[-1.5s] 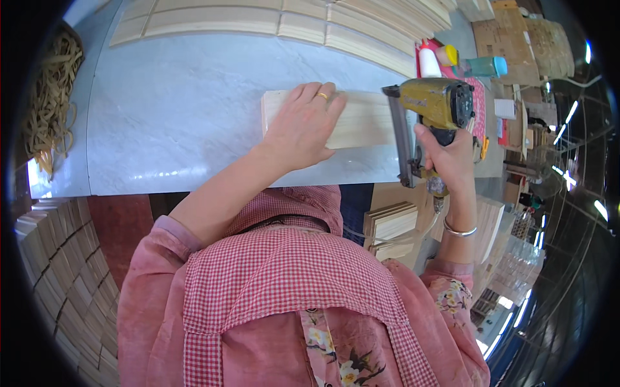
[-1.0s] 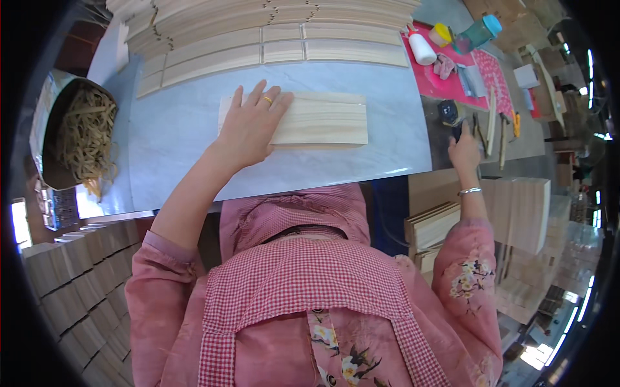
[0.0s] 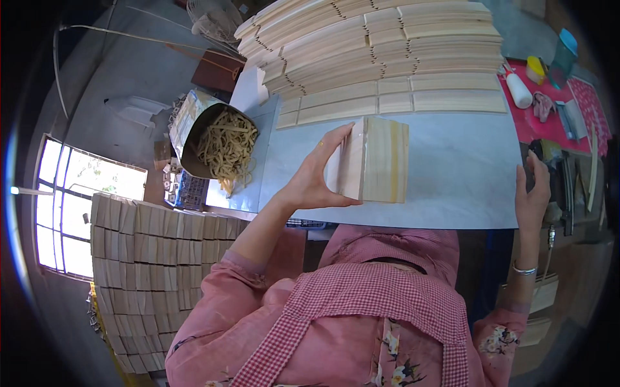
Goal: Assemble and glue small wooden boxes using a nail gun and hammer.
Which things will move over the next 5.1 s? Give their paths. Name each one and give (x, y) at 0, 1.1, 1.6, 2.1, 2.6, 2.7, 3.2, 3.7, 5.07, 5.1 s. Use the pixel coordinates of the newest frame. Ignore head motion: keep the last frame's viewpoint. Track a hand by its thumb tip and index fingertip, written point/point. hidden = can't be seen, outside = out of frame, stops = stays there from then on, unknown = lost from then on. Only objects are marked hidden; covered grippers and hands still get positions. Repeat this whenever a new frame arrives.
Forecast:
wooden box with base: (368, 161) (370, 178) (368, 176) (367, 177) (368, 178) (368, 177) (383, 166) (368, 166) (339, 158) (339, 159)
wooden-handled hammer: hidden (601, 189) (559, 141) (437, 161) (437, 151) (443, 153) (590, 172) (602, 198) (597, 207) (597, 207)
left hand: (356, 200)/(353, 130) (386, 195)/(402, 142) (387, 191)/(394, 139) (386, 192)/(396, 140) (385, 193)/(396, 142) (385, 192)/(396, 142) (385, 199)/(398, 138) (357, 185)/(361, 137) (309, 156)/(349, 138) (311, 156)/(348, 140)
right hand: (522, 170)/(530, 154) (586, 198)/(586, 197) (558, 192)/(560, 180) (477, 203)/(470, 173) (476, 200)/(472, 170) (474, 204)/(470, 176) (567, 204)/(577, 195) (595, 214)/(599, 211) (379, 219)/(378, 198) (379, 219)/(377, 198)

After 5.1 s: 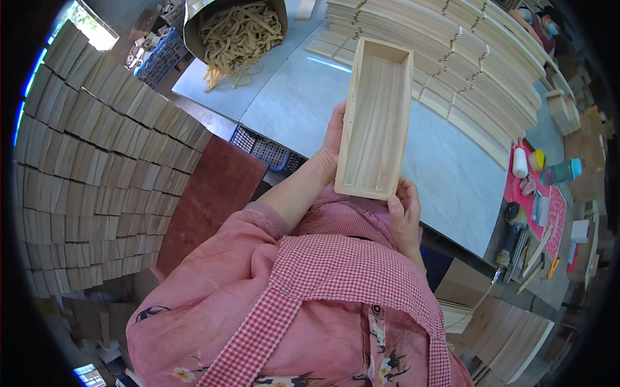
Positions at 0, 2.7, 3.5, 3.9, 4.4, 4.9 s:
folding wooden strip frame: hidden (406, 99) (436, 103) (399, 127) (387, 140) (387, 136)
left hand: (347, 101)/(382, 109) outside (320, 103)/(333, 93) (332, 115)/(351, 103) (343, 111)/(350, 103) (350, 115)/(351, 102)
right hand: (389, 197)/(391, 177) (484, 160)/(487, 145) (462, 191)/(463, 177) (409, 181)/(405, 169) (383, 163)/(383, 156) (381, 152)/(381, 148)

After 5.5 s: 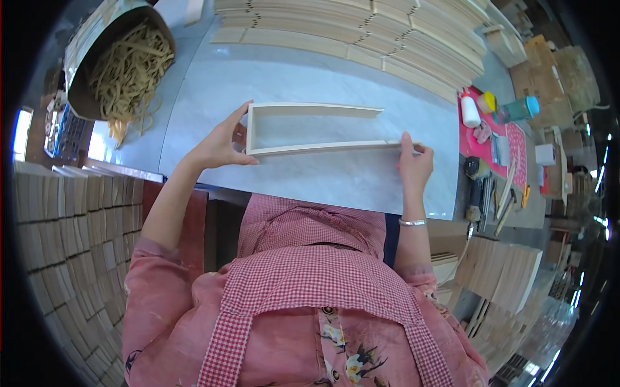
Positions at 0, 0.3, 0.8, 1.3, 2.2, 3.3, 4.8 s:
folding wooden strip frame: (325, 129) (318, 132) (315, 132) (312, 136) (362, 148) (377, 155) (351, 147)
left hand: (254, 164)/(252, 104) (253, 165)/(252, 106) (251, 164)/(251, 107) (248, 161)/(251, 109) (291, 173)/(294, 115) (349, 202)/(344, 200) (282, 146)/(281, 145)
right hand: (408, 144)/(412, 148) (389, 129)/(393, 126) (376, 130)/(378, 114) (370, 174)/(378, 126) (410, 191)/(420, 144) (374, 227)/(376, 216) (413, 169)/(411, 156)

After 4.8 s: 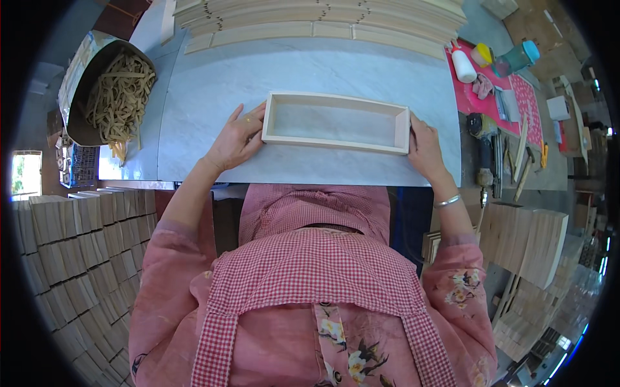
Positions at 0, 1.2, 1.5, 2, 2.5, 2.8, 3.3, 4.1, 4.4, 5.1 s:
folding wooden strip frame: (336, 123) (324, 127) (323, 129) (321, 128) (327, 121) (332, 120) (336, 120) (333, 124) (321, 121) (326, 123)
white glue bottle with red nozzle: (463, 66) (463, 66) (463, 66) (458, 65) (458, 104) (338, 140) (311, 139) (316, 106) (356, 112) (429, 132)
left hand: (262, 134)/(262, 133) (260, 156)/(254, 100) (255, 157)/(250, 104) (207, 164)/(212, 177) (253, 146)/(249, 139) (269, 148)/(257, 127) (273, 149)/(263, 128) (271, 151)/(263, 129) (271, 152)/(262, 130) (266, 151)/(257, 130)
right hand: (406, 135)/(402, 121) (393, 155)/(392, 101) (395, 155)/(393, 102) (453, 71)/(468, 70) (460, 112)/(467, 103) (344, 147)/(362, 116) (312, 154)/(327, 116) (316, 118)/(332, 86) (353, 124)/(375, 96) (421, 139)/(447, 122)

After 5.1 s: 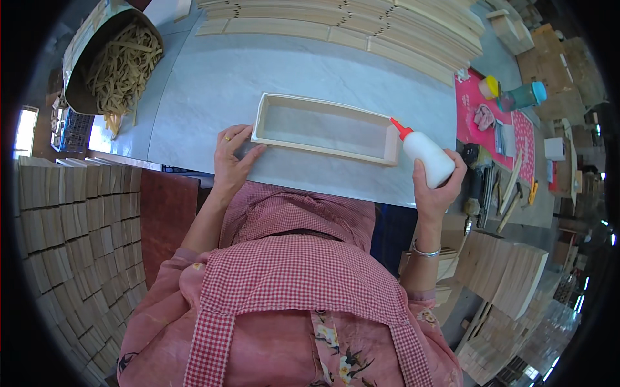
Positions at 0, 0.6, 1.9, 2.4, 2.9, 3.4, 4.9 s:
white glue bottle with red nozzle: (427, 158) (435, 181) (337, 177) (402, 199) (432, 205) (471, 114) (467, 100)
left hand: (262, 149)/(256, 126) (263, 147)/(257, 124) (264, 146)/(263, 125) (261, 147)/(258, 126) (255, 146)/(254, 127) (250, 153)/(248, 131) (277, 150)/(273, 90)
right hand: (418, 163)/(447, 151) (424, 184)/(453, 173) (330, 186)/(359, 164) (392, 205)/(422, 193) (422, 211)/(449, 206) (468, 114)/(479, 124) (274, 160)/(268, 120)

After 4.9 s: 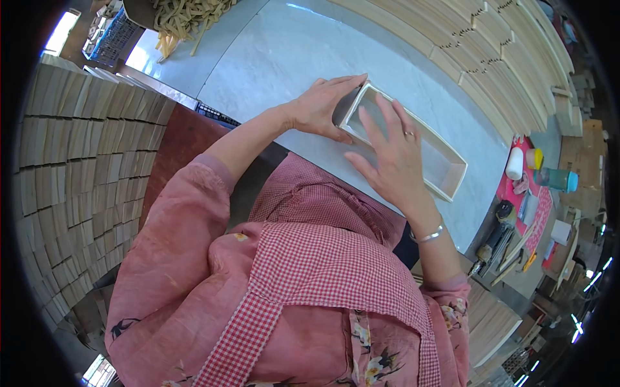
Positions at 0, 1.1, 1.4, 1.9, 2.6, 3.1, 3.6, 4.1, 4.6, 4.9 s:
pink rag: (521, 185) (510, 168) (519, 184) stops
thin wooden panel: hidden (431, 327) (431, 327) (410, 322) (498, 320) (440, 167) (418, 156) (416, 154) (417, 151) (424, 158)
left hand: (345, 139)/(365, 80) (283, 138)/(286, 91) (272, 112)/(277, 74) (264, 91)/(271, 61) (316, 86)/(322, 39) (355, 100)/(357, 89) (323, 117)/(323, 99) (337, 125)/(334, 116) (333, 124)/(330, 114) (330, 124)/(329, 115)
right hand: (349, 152)/(361, 111) (510, 170)/(511, 168) (526, 191)/(534, 198) (395, 306)/(392, 318) (454, 323)/(455, 320) (456, 200)/(476, 170) (447, 190)/(463, 152) (441, 192)/(452, 159) (435, 190)/(445, 163) (443, 196)/(456, 182)

